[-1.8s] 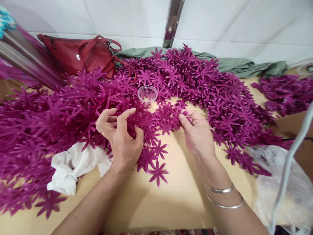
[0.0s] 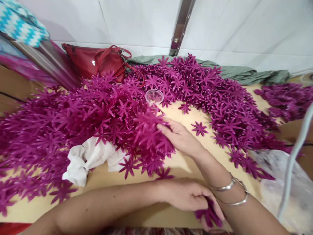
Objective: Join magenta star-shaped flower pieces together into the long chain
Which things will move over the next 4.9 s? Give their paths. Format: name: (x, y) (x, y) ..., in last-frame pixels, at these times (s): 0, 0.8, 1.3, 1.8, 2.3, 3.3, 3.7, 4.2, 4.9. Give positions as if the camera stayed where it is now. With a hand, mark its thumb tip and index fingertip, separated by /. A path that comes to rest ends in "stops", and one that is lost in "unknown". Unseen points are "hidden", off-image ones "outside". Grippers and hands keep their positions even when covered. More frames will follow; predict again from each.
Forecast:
magenta flower chain: (151, 138) (143, 130) (143, 130) hidden hidden hidden hidden hidden hidden
stack of magenta flower pieces: (209, 215) (183, 139) (180, 129) (170, 125) (174, 126) (172, 119) (173, 122) (178, 121) (172, 119)
magenta star-shaped flower piece: (200, 129) (200, 129) hidden hidden hidden (198, 116) (196, 119) hidden hidden
left hand: (205, 204)/(223, 223) (189, 128)/(189, 140) (190, 124)/(188, 129) (172, 111)/(172, 126) (178, 118)/(180, 114) (180, 116)/(178, 118) (173, 111)/(176, 118) (184, 119)/(181, 116) (169, 109)/(181, 116)
right hand: (157, 127)/(151, 123) (192, 109)/(187, 108) (188, 126)/(187, 120) (180, 126)/(182, 110) (178, 123)/(175, 121) (188, 122)/(189, 111) (184, 122)/(184, 115) (185, 120)/(184, 116) (188, 121)/(184, 115)

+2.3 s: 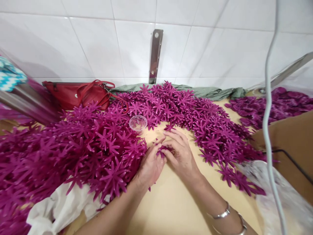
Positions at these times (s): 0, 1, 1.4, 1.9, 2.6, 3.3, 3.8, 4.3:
stack of magenta flower pieces: (161, 151) (156, 145) (158, 147) (163, 146) (156, 145) (167, 144) (167, 143) hidden
left hand: (163, 143)/(164, 138) (164, 142)/(163, 142) (156, 137)/(161, 143) (167, 145)/(165, 140) (153, 136)/(166, 140) (166, 143)/(164, 139) (167, 145)/(164, 137) (162, 142)/(159, 138)
right hand: (164, 147)/(161, 146) (172, 147)/(172, 135) (168, 147)/(167, 140) (170, 144)/(168, 140) (172, 146)/(168, 140) (170, 143)/(166, 137) (170, 141)/(170, 142) unknown

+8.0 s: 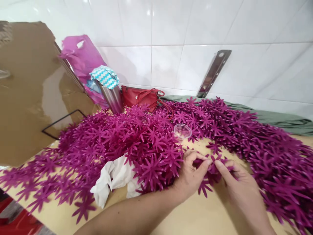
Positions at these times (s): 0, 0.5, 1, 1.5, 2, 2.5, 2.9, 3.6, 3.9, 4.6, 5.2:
stack of magenta flower pieces: (215, 166) (232, 174) (228, 169) (221, 171) (225, 163) (228, 163) (231, 164) (202, 157) (211, 163) (212, 163) (215, 163)
magenta star-shaped flower piece: hidden (204, 156) (198, 158) (199, 160) (191, 155) (200, 147) hidden hidden hidden hidden hidden
left hand: (210, 161)/(209, 163) (208, 160)/(206, 161) (204, 157)/(203, 152) (208, 159)/(207, 160) (199, 153)/(198, 155) (198, 154)/(196, 150) (199, 154)/(200, 155) (205, 159)/(202, 146) (219, 168)/(208, 153) (216, 166)/(210, 160) (214, 163)/(209, 161)
right hand: (215, 161)/(221, 172) (229, 159)/(228, 169) (222, 160)/(223, 164) (222, 163)/(224, 171) (221, 160)/(222, 159) (224, 159)/(226, 159) (227, 159)/(229, 160) (230, 162)/(224, 155) (216, 162)/(213, 156) (213, 162)/(215, 161) (218, 160)/(215, 171)

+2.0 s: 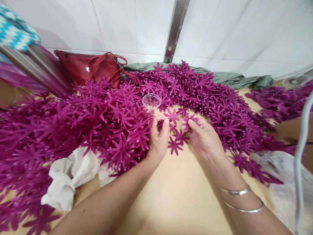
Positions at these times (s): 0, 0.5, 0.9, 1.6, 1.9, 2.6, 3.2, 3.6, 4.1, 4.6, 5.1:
stack of magenta flower pieces: (189, 121) (192, 121) (194, 121) (170, 122) (178, 125) (179, 125) (181, 124) (191, 119) (186, 126) (187, 130) (186, 118)
magenta star-shaped flower piece: (160, 123) (168, 113) hidden hidden hidden hidden hidden hidden hidden hidden hidden
left hand: (168, 119)/(167, 121) (167, 120)/(165, 117) (168, 119)/(169, 121) (172, 122)/(169, 111) (185, 126)/(175, 116) (182, 126)/(178, 122) (181, 124)/(177, 124) (175, 124)/(167, 122) (177, 125)/(174, 120) (171, 122)/(170, 124) (161, 124)/(168, 122)
right hand: (186, 120)/(187, 118) (189, 118)/(190, 117) (191, 117)/(193, 118) (193, 118)/(189, 114) (182, 123)/(180, 118) (180, 123)/(181, 122) (184, 120)/(182, 131) (189, 118)/(190, 115) (183, 121)/(182, 126) (186, 121)/(187, 131) (188, 119)/(189, 125)

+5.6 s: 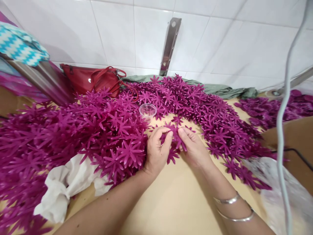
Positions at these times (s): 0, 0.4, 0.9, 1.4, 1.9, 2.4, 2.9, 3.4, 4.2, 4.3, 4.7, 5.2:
stack of magenta flower pieces: (176, 134) (181, 128) (178, 136) (178, 136) (178, 139) (184, 136) (182, 135) (184, 134) (183, 134) (184, 135) (183, 131) (179, 134)
left hand: (171, 133)/(172, 132) (163, 135)/(159, 123) (171, 133)/(171, 129) (172, 134)/(174, 134) (176, 136)/(177, 135) (167, 129)/(165, 132) (165, 131)/(165, 129) (160, 130)/(165, 130) (166, 132)/(166, 130) (167, 131)/(167, 131) (169, 132)/(170, 141) (180, 138)/(178, 133)
right hand: (178, 129)/(177, 138) (179, 129)/(180, 127) (174, 133)/(175, 133) (176, 133)/(176, 133) (178, 130)/(180, 138) (183, 127)/(184, 133) (182, 127)/(183, 128) (179, 128)/(181, 128) (180, 126)/(183, 130) (183, 125)/(183, 129) (182, 127)/(183, 122) (177, 130)/(180, 130)

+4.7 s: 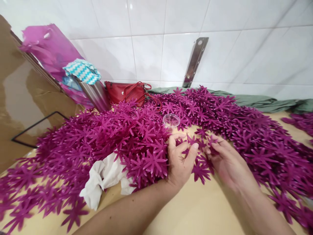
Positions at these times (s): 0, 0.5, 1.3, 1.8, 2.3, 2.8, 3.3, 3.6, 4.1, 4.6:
stack of magenta flower pieces: (211, 145) (206, 148) (208, 150) (208, 144) (207, 144) (205, 148) (208, 150) (215, 144) (211, 145) (207, 149)
left hand: (195, 144)/(195, 154) (207, 153)/(205, 147) (190, 145)/(192, 147) (194, 144)/(189, 145) (188, 143)/(187, 139) (199, 146)/(201, 145) (192, 143)/(193, 145) (191, 140)/(189, 140) (187, 141)/(185, 138) (204, 151)/(203, 152)
right hand: (210, 141)/(210, 136) (204, 143)/(206, 144) (208, 142)/(208, 143) (207, 144)/(207, 135) (207, 144)/(207, 140) (202, 146)/(202, 149) (215, 141)/(214, 149) (222, 137)/(220, 139) (208, 143)/(210, 142) (207, 145)/(211, 149)

